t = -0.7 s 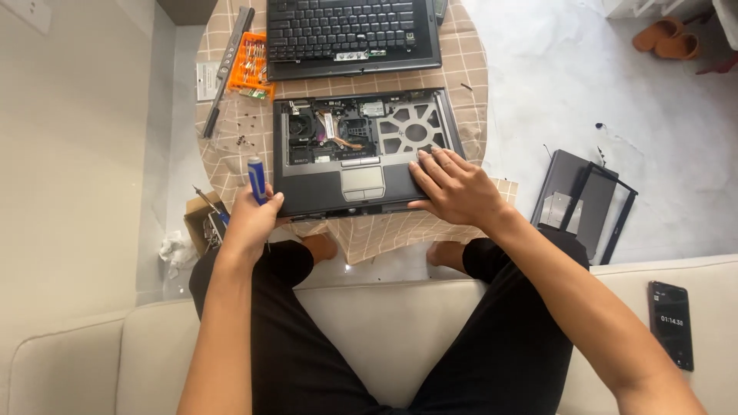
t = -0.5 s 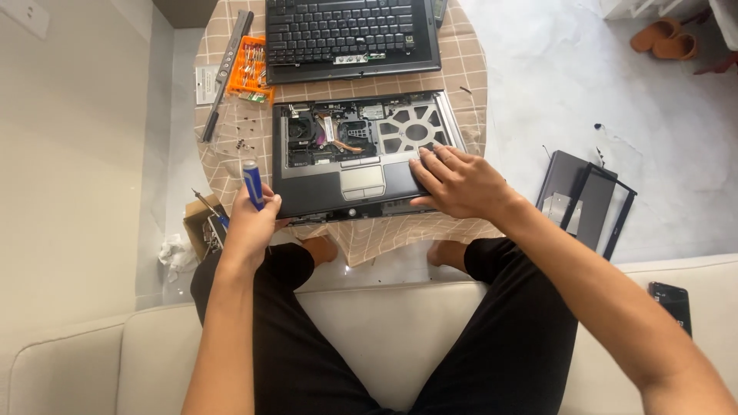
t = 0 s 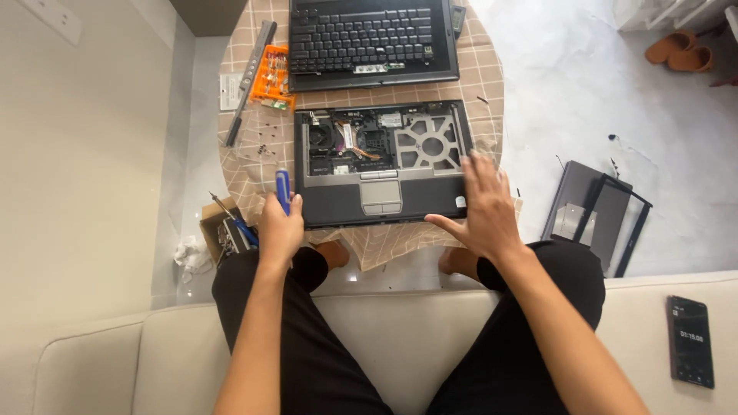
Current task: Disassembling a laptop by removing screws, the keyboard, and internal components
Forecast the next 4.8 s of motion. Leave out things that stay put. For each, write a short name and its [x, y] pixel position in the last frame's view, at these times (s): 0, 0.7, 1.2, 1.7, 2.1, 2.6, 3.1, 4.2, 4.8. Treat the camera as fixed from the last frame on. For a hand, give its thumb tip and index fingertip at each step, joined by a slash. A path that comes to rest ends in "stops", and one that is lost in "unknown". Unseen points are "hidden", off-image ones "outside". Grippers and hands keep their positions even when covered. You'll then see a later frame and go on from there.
black and silver laptop palm rest cover: [381, 171] [387, 163] [386, 168] [378, 171] [381, 167] [379, 168] [379, 169] [357, 32] [381, 1]
blue and grey screwdriver: [284, 194] [286, 195] [286, 196] [284, 193] [282, 193] [280, 194] [278, 194] [210, 78] [273, 31]
left hand: [299, 198]/[292, 199] [298, 197]/[295, 197] [298, 199]/[298, 201] [294, 193]/[298, 201] [291, 189]/[295, 197] [291, 189]/[294, 199] [289, 189]/[293, 194] [235, 72]/[241, 77] [288, 27]/[288, 33]
right hand: [425, 218]/[459, 164] [460, 183]/[479, 148] [466, 187]/[485, 150] [373, 164]/[368, 152] [306, 171]/[305, 162] [307, 176]/[300, 165] [303, 173]/[300, 160] [499, 61]/[505, 42] [475, 35]/[488, 20]

